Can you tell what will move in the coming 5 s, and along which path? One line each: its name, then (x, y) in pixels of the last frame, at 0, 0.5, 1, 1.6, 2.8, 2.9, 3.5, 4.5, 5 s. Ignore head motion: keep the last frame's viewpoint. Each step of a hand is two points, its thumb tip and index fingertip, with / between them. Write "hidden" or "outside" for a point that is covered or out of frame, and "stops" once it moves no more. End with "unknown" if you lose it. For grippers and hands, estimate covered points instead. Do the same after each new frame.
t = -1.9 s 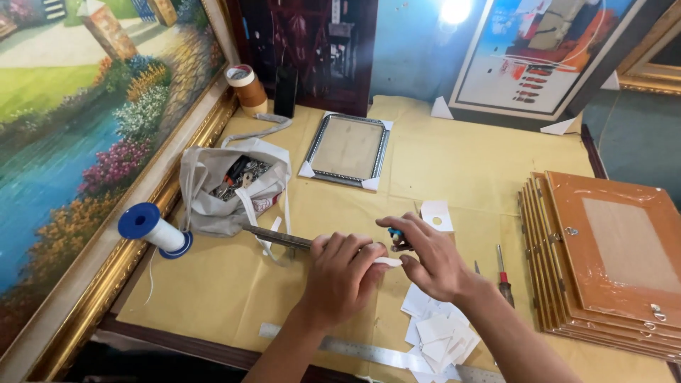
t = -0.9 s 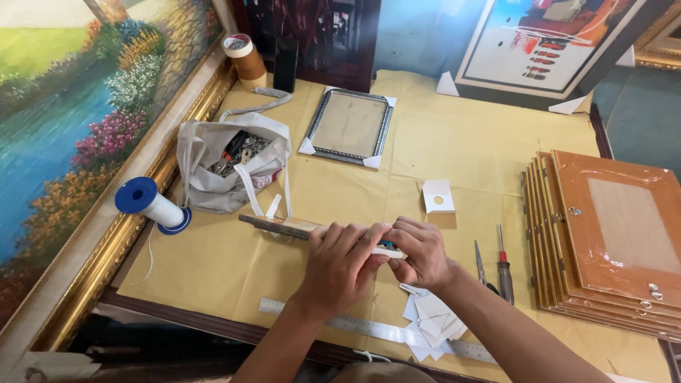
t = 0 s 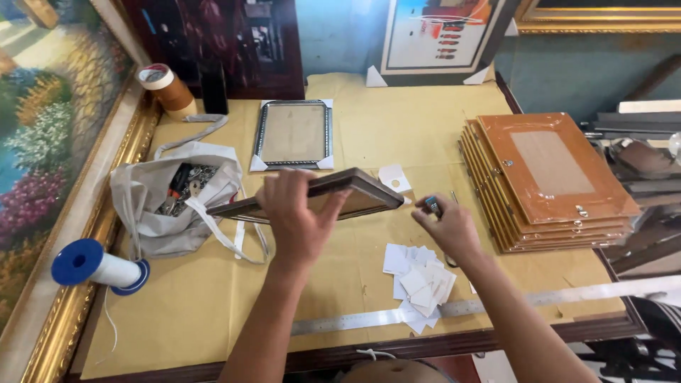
dark ornate picture frame: (309, 200) (331, 223) (325, 216) (331, 212) (328, 216) (329, 217) (335, 241) (334, 258) (332, 256)
metal stapler with blue tips: (433, 207) (426, 263) (448, 240) (434, 207) (423, 220) (426, 220) (451, 269) (411, 265) (411, 264)
white paper corner piece: hidden hidden (436, 248) (396, 192) (403, 200) (403, 202) (421, 240) hidden hidden
left hand: (351, 194)/(314, 188) (395, 227)/(378, 210) (389, 211)/(375, 193) (413, 209)/(397, 183) (408, 207)/(407, 184) (409, 210)/(410, 194) (418, 246)/(410, 236) (415, 283)/(407, 267) (415, 277)/(408, 265)
right hand: (413, 213)/(418, 205) (415, 282)/(420, 265) (430, 250)/(431, 245) (412, 200)/(414, 197) (404, 207)/(407, 202) (403, 211)/(408, 209) (433, 224)/(433, 234) (420, 278)/(405, 255) (415, 273)/(409, 262)

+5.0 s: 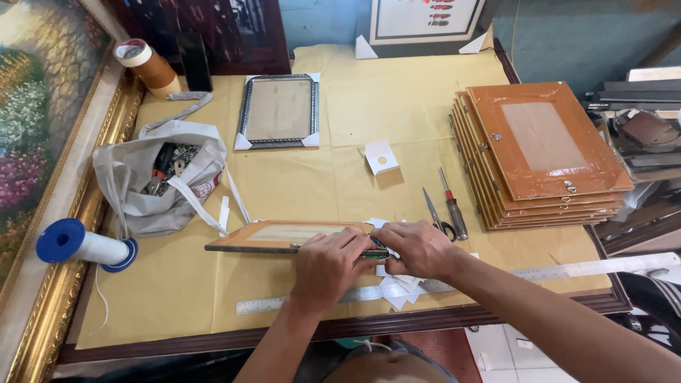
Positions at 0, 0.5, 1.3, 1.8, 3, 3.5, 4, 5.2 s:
dark ornate picture frame: (295, 238) (289, 213) (297, 204) (297, 207) (285, 236) (285, 233) (283, 236) (292, 186)
metal stapler with blue tips: (380, 245) (409, 214) (406, 189) (395, 207) (380, 229) (363, 244) (362, 237) (407, 220)
white paper corner piece: hidden (378, 209) (374, 190) (372, 194) (363, 259) (368, 259) (367, 253) (212, 178)
left hand: (379, 258)/(372, 247) (371, 210)/(366, 210) (371, 186)/(369, 182) (371, 184)/(366, 177) (354, 264)/(356, 252) (356, 261)/(357, 248) (358, 257)/(353, 236) (353, 177)/(318, 164)
right hand: (383, 255)/(378, 243) (387, 214)/(397, 202) (387, 186)/(390, 196) (375, 207)/(376, 183) (378, 230)/(381, 243) (367, 263)/(354, 237) (367, 258)/(358, 241) (389, 237)/(399, 220)

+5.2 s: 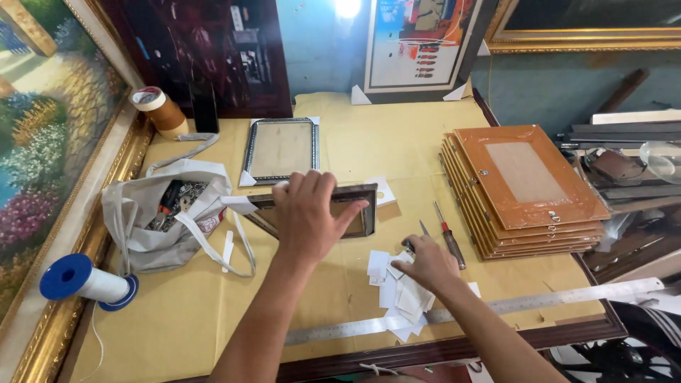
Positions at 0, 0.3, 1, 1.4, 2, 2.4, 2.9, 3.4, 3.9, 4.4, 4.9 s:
dark ornate picture frame: (311, 212) (323, 220) (324, 212) (327, 210) (326, 207) (324, 204) (322, 216) (321, 242) (322, 271) stops
metal stapler with blue tips: (410, 247) (405, 254) (450, 196) (416, 197) (407, 208) (407, 198) (405, 217) (426, 245) (389, 271) (385, 280) (388, 279)
white paper corner piece: (239, 204) (262, 203) (269, 178) (270, 174) (268, 174) (268, 172) (264, 193) (258, 240) (252, 285) stops
white paper corner piece: hidden (397, 264) (391, 215) (387, 180) (384, 171) (383, 169) (383, 186) (391, 241) hidden hidden hidden
left hand: (366, 202)/(334, 192) (381, 216)/(353, 199) (378, 189)/(377, 180) (388, 175)/(375, 176) (387, 178)/(374, 172) (385, 174)/(373, 170) (387, 192)/(392, 172) (390, 243)/(384, 237) (397, 300)/(384, 280) (394, 304)/(381, 284) (398, 300)/(380, 285)
right hand: (394, 263)/(402, 247) (393, 274)/(401, 251) (397, 205)/(377, 189) (392, 185)/(400, 179) (392, 182)/(402, 182) (388, 184)/(393, 178) (384, 202)/(386, 200) (412, 200)/(410, 235) (396, 297)/(380, 257) (387, 299)/(382, 271) (387, 294)/(385, 274)

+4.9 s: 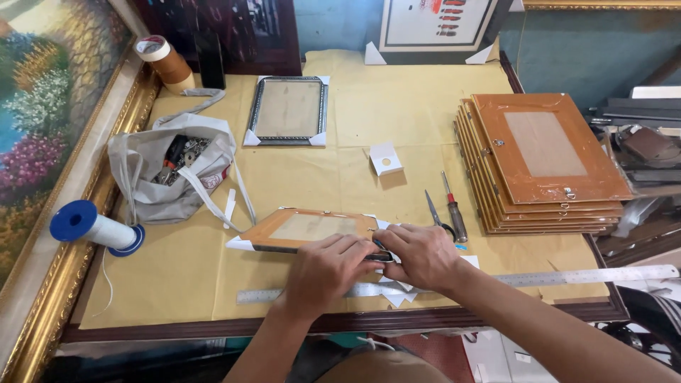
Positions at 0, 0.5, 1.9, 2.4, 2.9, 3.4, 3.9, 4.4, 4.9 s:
dark ornate picture frame: (311, 233) (310, 198) (324, 179) (311, 194) (303, 227) (306, 235) (303, 229) (307, 190) (322, 177)
metal stapler with blue tips: (381, 246) (421, 198) (398, 166) (424, 201) (376, 231) (373, 242) (378, 237) (406, 219) (430, 237)
white paper corner piece: (239, 244) (248, 185) (254, 144) (248, 180) (235, 237) (234, 246) (234, 233) (245, 169) (266, 135)
white paper corner piece: hidden (386, 193) (383, 152) (381, 191) (376, 251) (380, 255) (382, 248) (380, 180) (386, 145)
left hand: (385, 266)/(369, 250) (386, 194)/(376, 191) (382, 153)/(373, 138) (377, 190)/(372, 179) (368, 257)/(360, 248) (370, 265)/(365, 249) (369, 252)/(367, 240) (369, 179)/(373, 170) (258, 178)/(236, 162)
right hand: (377, 260)/(378, 241) (393, 200)/(404, 186) (381, 163)/(385, 145) (407, 160)/(392, 163) (379, 256)/(366, 223) (377, 262)/(360, 241) (374, 254)/(363, 234) (406, 231)/(405, 212) (351, 208)/(355, 206)

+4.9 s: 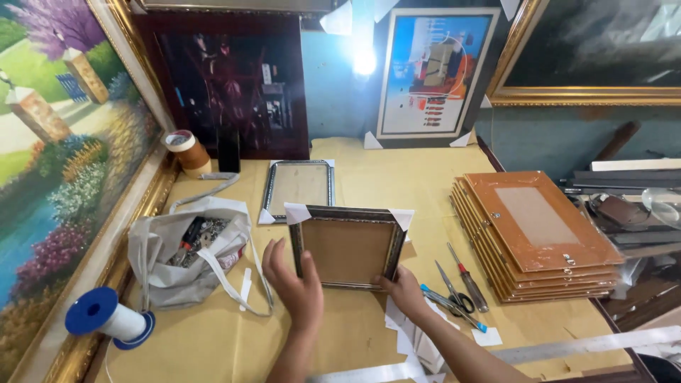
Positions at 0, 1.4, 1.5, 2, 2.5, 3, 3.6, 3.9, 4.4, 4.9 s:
dark ornate picture frame: (347, 250) (298, 187) (298, 187) stops
gold picture frame with brown backing: (535, 217) (535, 217) (535, 217) (535, 217) (535, 217) (535, 217) (535, 217) (535, 217) (511, 224) (505, 202)
white paper corner piece: (296, 213) (271, 154) (273, 154) (270, 156) (276, 160) stops
white paper corner piece: (402, 218) (328, 156) stops
left hand: (302, 254)/(281, 240) (269, 195)/(260, 185) (269, 193)/(260, 186) (270, 196)/(261, 185) (296, 249)/(280, 228) (313, 310)/(301, 277) (345, 292)/(332, 276) (468, 254)/(456, 242) (538, 232)/(508, 217) (519, 230)/(498, 205)
right hand: (376, 279)/(380, 276) (319, 191)/(319, 193) (319, 190)/(325, 180) (323, 187)/(334, 178) (343, 217)/(347, 208) (335, 296)/(338, 286) (497, 302)/(495, 294) (563, 255)/(554, 248) (624, 216)/(628, 213) (634, 201)/(624, 195)

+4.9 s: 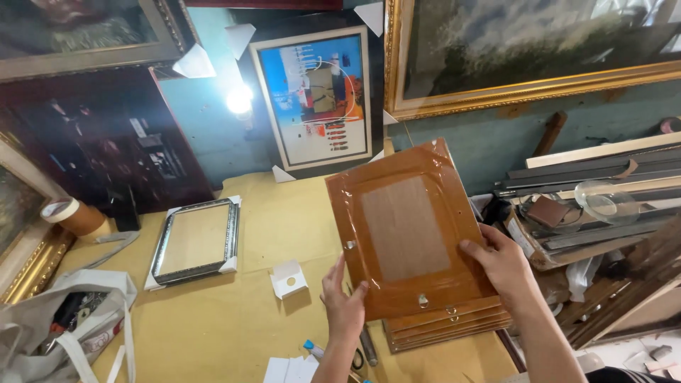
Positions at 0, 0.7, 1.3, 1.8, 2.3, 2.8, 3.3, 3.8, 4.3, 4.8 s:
gold picture frame with brown backing: (406, 229) (252, 306) (217, 328) (215, 329) (187, 330) (182, 337) (176, 338) (173, 345) stops
white paper corner piece: hidden hidden hidden outside outside (260, 323) (200, 320) (191, 323) (187, 318) (183, 314)
left hand: (362, 283)/(342, 254) (116, 335)/(134, 306) (62, 342)/(89, 323) (45, 349)/(27, 338) (161, 330)/(166, 303) (159, 337)/(164, 310) (177, 334)/(184, 309) (185, 335)/(186, 318) (194, 324)/(185, 317) (189, 323)/(183, 310)
right hand: (463, 243)/(463, 231) outside/(175, 353) (137, 347)/(157, 331) (179, 339)/(190, 337) outside/(249, 352) (259, 313)/(277, 304) (229, 317)/(234, 299) (219, 323)/(242, 291) (211, 321)/(220, 306) (213, 321)/(222, 290)

